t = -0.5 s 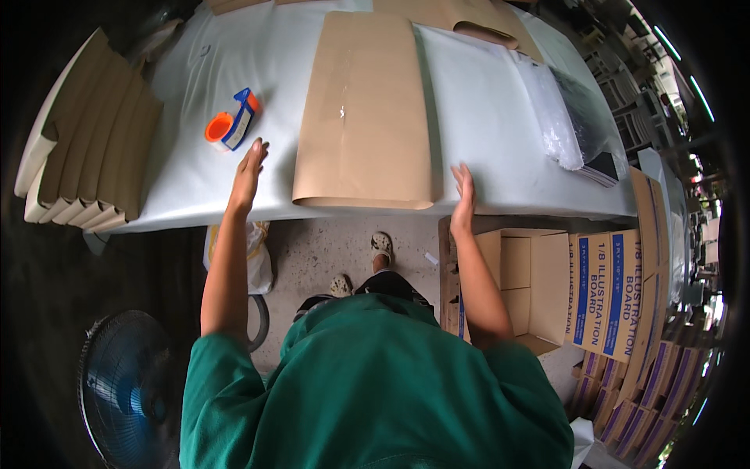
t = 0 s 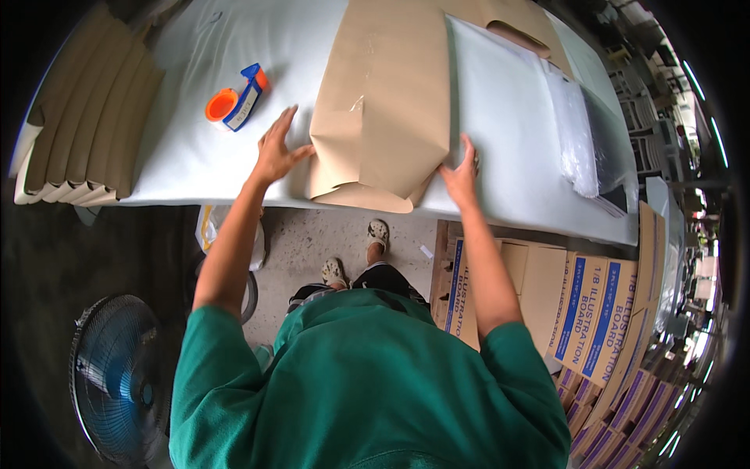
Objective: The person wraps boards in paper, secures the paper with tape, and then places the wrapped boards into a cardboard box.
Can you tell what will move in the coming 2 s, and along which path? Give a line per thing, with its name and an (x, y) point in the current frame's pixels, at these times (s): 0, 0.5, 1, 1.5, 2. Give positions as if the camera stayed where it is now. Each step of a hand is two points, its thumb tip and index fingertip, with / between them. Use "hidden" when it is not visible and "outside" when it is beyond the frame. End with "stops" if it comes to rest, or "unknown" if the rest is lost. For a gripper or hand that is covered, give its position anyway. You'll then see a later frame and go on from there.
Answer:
brown paper-wrapped board package: (384, 91) (383, 90) (388, 86) (397, 75) (409, 69)
left hand: (314, 148)/(294, 107) (365, 205)/(351, 178) (351, 166)/(354, 179) (379, 141)/(375, 96) (360, 153)/(373, 111)
right hand: (435, 162)/(465, 135) (374, 214)/(395, 187) (398, 183)/(391, 184) (403, 138)/(431, 110) (419, 167)/(437, 126)

